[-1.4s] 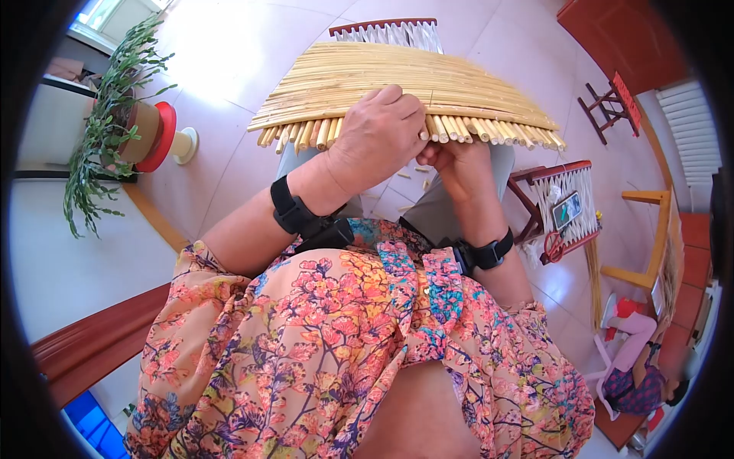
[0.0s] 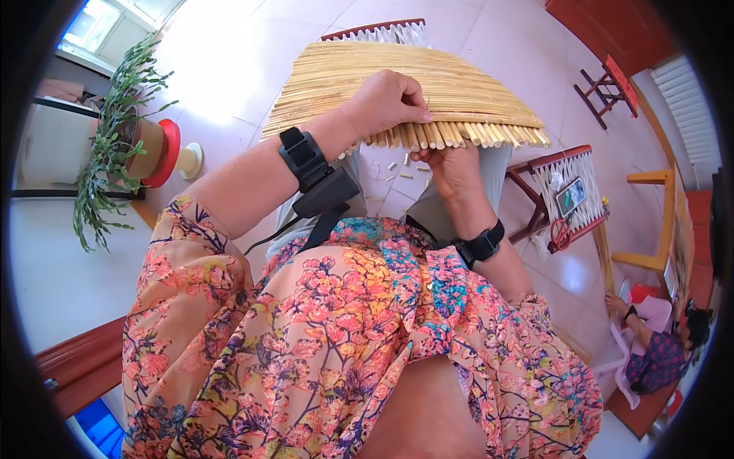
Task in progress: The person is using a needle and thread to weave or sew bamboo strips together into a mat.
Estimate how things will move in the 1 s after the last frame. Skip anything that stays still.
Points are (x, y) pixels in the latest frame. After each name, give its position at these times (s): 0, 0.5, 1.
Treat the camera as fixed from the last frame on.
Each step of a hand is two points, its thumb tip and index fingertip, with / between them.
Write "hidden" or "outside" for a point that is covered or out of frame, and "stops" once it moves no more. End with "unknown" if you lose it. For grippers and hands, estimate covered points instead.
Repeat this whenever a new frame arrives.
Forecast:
woven bamboo strip mat: (399, 92) (398, 95) (377, 91)
left hand: (425, 114)/(416, 109) (425, 120)/(422, 112) (403, 152)/(416, 120)
right hand: (434, 122)/(426, 116) (460, 167)/(448, 153) (469, 118)/(470, 105)

